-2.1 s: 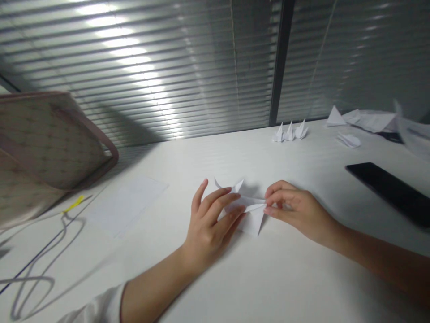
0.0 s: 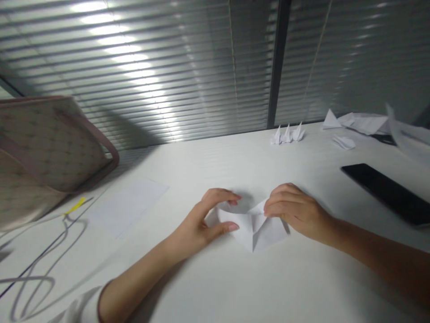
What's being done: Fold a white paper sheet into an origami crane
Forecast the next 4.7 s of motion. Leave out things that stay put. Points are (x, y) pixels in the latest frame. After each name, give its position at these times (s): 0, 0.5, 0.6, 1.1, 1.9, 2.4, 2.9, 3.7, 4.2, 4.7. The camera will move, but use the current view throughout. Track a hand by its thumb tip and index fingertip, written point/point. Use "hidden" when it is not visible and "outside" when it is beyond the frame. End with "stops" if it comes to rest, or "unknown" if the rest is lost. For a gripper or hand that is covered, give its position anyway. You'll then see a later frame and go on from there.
white origami paper: (252, 226) (249, 227) (249, 228) (247, 239) (250, 227) (249, 220) (251, 215) (259, 226) (263, 231) (263, 237)
left hand: (236, 226)/(242, 205) (244, 228)/(239, 225) (246, 228)/(238, 225) (248, 231)/(237, 224) (246, 224)/(246, 224) (239, 218)/(237, 224) (245, 221)/(240, 213) (254, 228)/(253, 228) (260, 230)/(256, 240) (261, 233)/(256, 243)
right hand: (270, 212)/(267, 219) (263, 227)/(255, 221) (261, 230)/(254, 224) (266, 230)/(260, 238) (259, 227)/(262, 228) (261, 218)/(259, 221) (258, 221)/(260, 228) (254, 225)/(259, 232) (255, 224)/(259, 231) (259, 223)/(258, 234)

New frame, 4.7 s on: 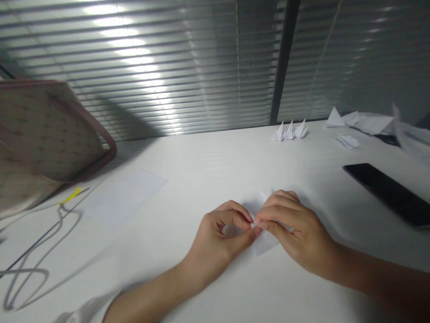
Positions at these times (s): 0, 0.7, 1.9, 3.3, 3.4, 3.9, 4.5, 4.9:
white origami paper: (263, 233) (262, 233) (261, 216) (255, 224) (254, 224) (254, 224) (262, 230) (246, 204)
left hand: (260, 229)/(255, 239) (261, 229)/(256, 239) (248, 219)/(242, 229) (249, 215)/(250, 222) (248, 215)/(249, 224) (249, 216)/(253, 215) (259, 225)/(254, 231) (239, 201)/(236, 210)
right hand: (259, 219)/(258, 231) (257, 221)/(258, 227) (263, 213)/(262, 188) (259, 211)/(255, 214) (258, 213)/(255, 214) (260, 212)/(260, 219) (260, 206)/(259, 211) (269, 222)/(257, 187)

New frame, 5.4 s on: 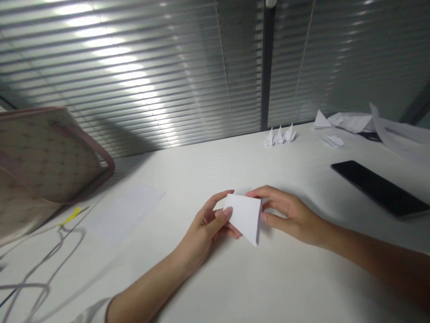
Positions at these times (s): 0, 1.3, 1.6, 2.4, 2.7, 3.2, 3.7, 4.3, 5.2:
white origami paper: (244, 215) (262, 234) (264, 241) (264, 241) (262, 241) (241, 212) (248, 222) (246, 217) (244, 215)
left hand: (235, 210)/(233, 194) (251, 233)/(250, 236) (258, 240)/(260, 235) (260, 243)/(256, 279) (257, 241)/(264, 255) (247, 223)/(234, 195) (240, 229)/(245, 204) (240, 223)/(243, 209) (236, 221)/(241, 218)
right hand: (260, 217)/(246, 199) (270, 216)/(258, 224) (268, 226)/(257, 225) (268, 235)/(252, 233) (268, 233)/(252, 228) (259, 219)/(247, 207) (260, 216)/(247, 209) (262, 217)/(252, 210) (265, 213)/(261, 213)

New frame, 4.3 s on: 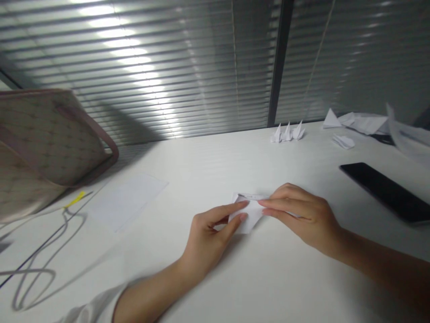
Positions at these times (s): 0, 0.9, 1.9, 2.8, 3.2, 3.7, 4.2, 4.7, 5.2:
left hand: (243, 217)/(247, 204) (239, 215)/(245, 212) (239, 212)/(243, 212) (243, 212)/(243, 212) (243, 212)/(242, 212) (244, 213)/(244, 214) (246, 219)/(245, 210) (249, 217)/(249, 221) (249, 217)/(250, 223)
right hand: (267, 213)/(257, 205) (269, 209)/(266, 208) (270, 206)/(267, 209) (271, 206)/(270, 212) (273, 197)/(267, 206) (269, 206)/(270, 214) (265, 214)/(268, 218) (264, 215)/(257, 212) (259, 221)/(250, 217)

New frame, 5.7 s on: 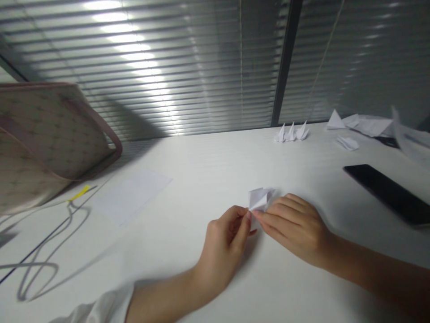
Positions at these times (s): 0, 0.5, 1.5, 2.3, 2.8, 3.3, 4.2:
white origami paper: (258, 204) (260, 203) (256, 203) (263, 214) (261, 214) (261, 215) (270, 225)
left hand: (253, 216)/(257, 223) (253, 220)/(257, 223) (252, 210)/(256, 209) (264, 215)/(271, 210) (261, 213)/(263, 219) (263, 212)/(257, 229) (270, 227)/(265, 244)
right hand: (262, 220)/(256, 218) (263, 219)/(254, 217) (270, 218)/(262, 219) (259, 215)/(264, 215) (261, 215)/(264, 221) (262, 210)/(267, 216) (267, 200)/(264, 210)

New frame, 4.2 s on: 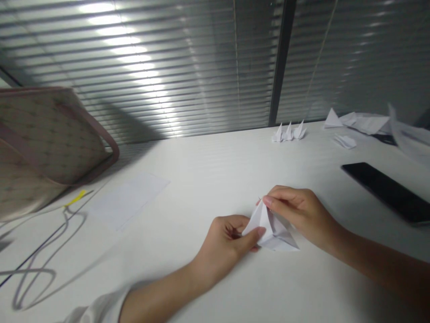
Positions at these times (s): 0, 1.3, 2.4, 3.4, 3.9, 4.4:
white origami paper: (268, 227) (243, 210) (244, 222) (254, 226) (256, 227) (259, 228)
left hand: (268, 229)/(263, 247) (247, 204)/(246, 216) (248, 210)/(243, 219) (245, 205)/(241, 216) (247, 208)/(241, 221) (259, 219)/(259, 211)
right hand: (264, 202)/(261, 212) (270, 241)/(254, 237) (260, 252)/(254, 256) (255, 230)/(250, 215) (257, 225)/(266, 224) (261, 223)/(268, 226)

